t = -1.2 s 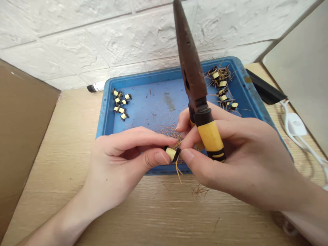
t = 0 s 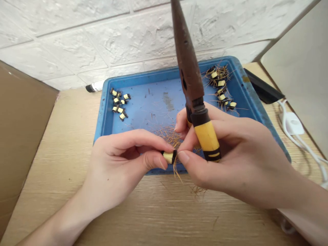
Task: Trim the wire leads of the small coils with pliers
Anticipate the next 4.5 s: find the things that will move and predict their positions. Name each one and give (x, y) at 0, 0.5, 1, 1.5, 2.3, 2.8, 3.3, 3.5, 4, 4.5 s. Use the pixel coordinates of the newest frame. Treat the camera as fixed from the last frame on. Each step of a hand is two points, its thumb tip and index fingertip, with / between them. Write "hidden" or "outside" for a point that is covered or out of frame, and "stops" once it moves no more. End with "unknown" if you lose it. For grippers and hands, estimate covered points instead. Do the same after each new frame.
small yellow and black coil: (169, 157) (170, 157) (170, 158) (168, 153) (167, 149) (167, 150) (167, 153) (167, 153) (167, 156) (166, 156)
yellow-handled needle-nose pliers: (195, 99) (191, 103) (191, 103) (191, 103) (193, 101) (189, 105) (187, 108) stops
left hand: (175, 155)/(177, 150) (180, 157)/(178, 145) (182, 157)/(180, 147) (177, 156)/(177, 145) (177, 150)/(170, 143) (172, 151)/(168, 144) (170, 149)/(170, 145) (171, 152)/(169, 148) (178, 156)/(170, 147) (183, 159)/(170, 152)
right hand: (181, 149)/(188, 165) (181, 149)/(186, 167) (183, 150)/(188, 169) (178, 147)/(186, 166) (177, 146)/(179, 159) (178, 147)/(179, 162) (178, 147)/(183, 164) (179, 152)/(186, 169) stops

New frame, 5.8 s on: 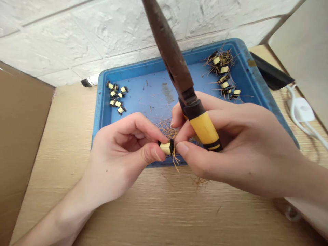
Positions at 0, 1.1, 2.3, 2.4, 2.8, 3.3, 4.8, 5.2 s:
small yellow and black coil: (167, 148) (162, 133) (120, 122) (128, 125) (128, 126) (127, 128) (120, 148) hidden
yellow-handled needle-nose pliers: (188, 95) (197, 83) (208, 124) (206, 126) (205, 127) (206, 128) (207, 138) (210, 124)
left hand: (184, 145)/(167, 144) (156, 135)/(153, 113) (126, 114)/(141, 115) (133, 119)/(142, 118) (136, 117)/(143, 121) (133, 118)/(140, 122) (124, 136)/(139, 167) unknown
right hand: (175, 142)/(186, 158) (174, 132)/(175, 145) (206, 132)/(224, 151) (206, 133)/(225, 152) (203, 131)/(225, 152) (202, 133)/(229, 154) (203, 136)/(233, 158) (209, 125)/(235, 151)

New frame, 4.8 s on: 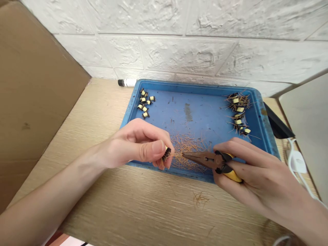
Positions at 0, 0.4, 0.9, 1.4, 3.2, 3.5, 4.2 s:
small yellow and black coil: (167, 152) (143, 120) (165, 140) (171, 152) (170, 160) hidden (175, 187)
yellow-handled needle-nose pliers: (219, 162) (223, 152) (223, 155) (225, 160) (218, 169) (229, 157) (213, 151)
left hand: (181, 148)/(172, 170) (161, 114)/(142, 145) (188, 134)/(160, 161) (185, 147)/(165, 170) (188, 153)/(168, 179) unknown
right hand: (217, 160)/(238, 185) (222, 152)/(239, 180) (221, 154)/(239, 179) (222, 160)/(238, 182) (213, 166)/(229, 186) (221, 161)/(234, 179) (212, 154)/(226, 174)

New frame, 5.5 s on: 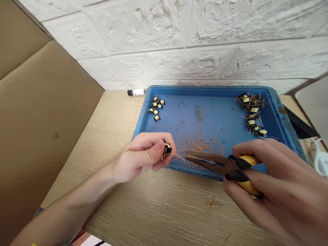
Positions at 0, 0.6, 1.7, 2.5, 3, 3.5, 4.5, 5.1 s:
small yellow and black coil: (167, 150) (168, 148) (170, 158) (174, 164) (174, 164) (172, 163) (176, 167) (176, 168)
yellow-handled needle-nose pliers: (232, 168) (231, 169) (235, 172) (229, 179) (229, 180) (232, 177) (227, 183) (227, 181)
left hand: (178, 142)/(165, 166) (178, 141)/(168, 164) (179, 151)/(168, 174) (188, 159)/(168, 178) (187, 156)/(169, 179) (184, 157)/(165, 181) (188, 164)/(168, 183) (187, 163)/(168, 184)
right hand: (227, 170)/(247, 196) (228, 170)/(250, 199) (231, 172)/(252, 199) (226, 176)/(250, 205) (225, 177)/(243, 204) (227, 174)/(251, 202) (226, 180)/(249, 209) (224, 176)/(248, 206)

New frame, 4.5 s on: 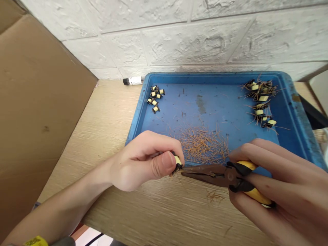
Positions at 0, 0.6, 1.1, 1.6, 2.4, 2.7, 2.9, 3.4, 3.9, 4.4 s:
small yellow and black coil: (177, 163) (178, 163) (177, 160) (134, 127) (167, 140) (177, 151) (179, 153) (180, 154) (180, 157) hidden
yellow-handled needle-nose pliers: (233, 177) (232, 176) (232, 176) (240, 181) (247, 160) (243, 172) (233, 172) (230, 172) (229, 173) (237, 179)
left hand: (193, 159)/(169, 179) (191, 159)/(169, 180) (191, 154)/(168, 178) (178, 122)/(133, 145) (182, 129)/(164, 157) (188, 140)/(170, 167) (185, 143)/(171, 169) (189, 146)/(171, 170) (191, 149)/(169, 172) unknown
right hand: (232, 175)/(256, 204) (230, 171)/(253, 201) (229, 179)/(243, 199) (238, 183)/(260, 208) (242, 162)/(270, 192) (233, 172)/(256, 200) (230, 171)/(253, 200) (227, 171)/(252, 201) (223, 171)/(247, 199) (234, 182)/(248, 202)

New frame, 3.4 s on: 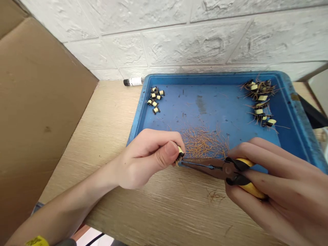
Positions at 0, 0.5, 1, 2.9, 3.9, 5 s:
small yellow and black coil: (180, 153) (180, 156) hidden (183, 158) (183, 159) (156, 140)
yellow-handled needle-nose pliers: (230, 171) (229, 172) (237, 178) hidden (232, 177) hidden
right hand: (227, 170)/(252, 200) (223, 170)/(247, 198) (234, 181)/(248, 201) unknown

